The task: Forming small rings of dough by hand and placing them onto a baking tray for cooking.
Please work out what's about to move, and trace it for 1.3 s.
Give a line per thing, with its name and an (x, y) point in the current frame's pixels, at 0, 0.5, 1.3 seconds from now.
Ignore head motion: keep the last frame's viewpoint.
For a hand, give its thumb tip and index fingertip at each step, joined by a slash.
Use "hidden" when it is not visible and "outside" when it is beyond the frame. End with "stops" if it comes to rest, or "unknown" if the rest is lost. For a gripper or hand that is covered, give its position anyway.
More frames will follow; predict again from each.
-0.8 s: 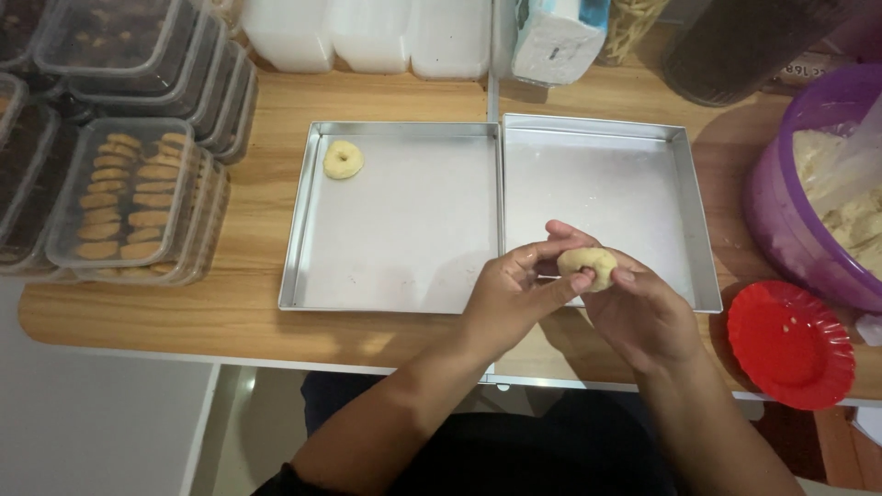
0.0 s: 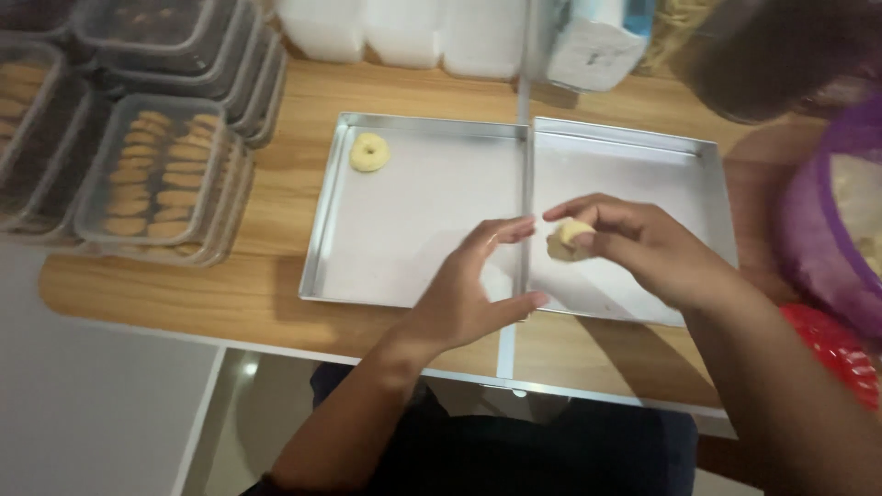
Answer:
small dough ring: (568, 240) (423, 137) (410, 155)
left hand: (541, 301)/(530, 225) (443, 290)/(433, 259) (384, 192)/(370, 166)
right hand: (572, 240)/(557, 247) (424, 153)/(426, 140) (432, 153)/(424, 127)

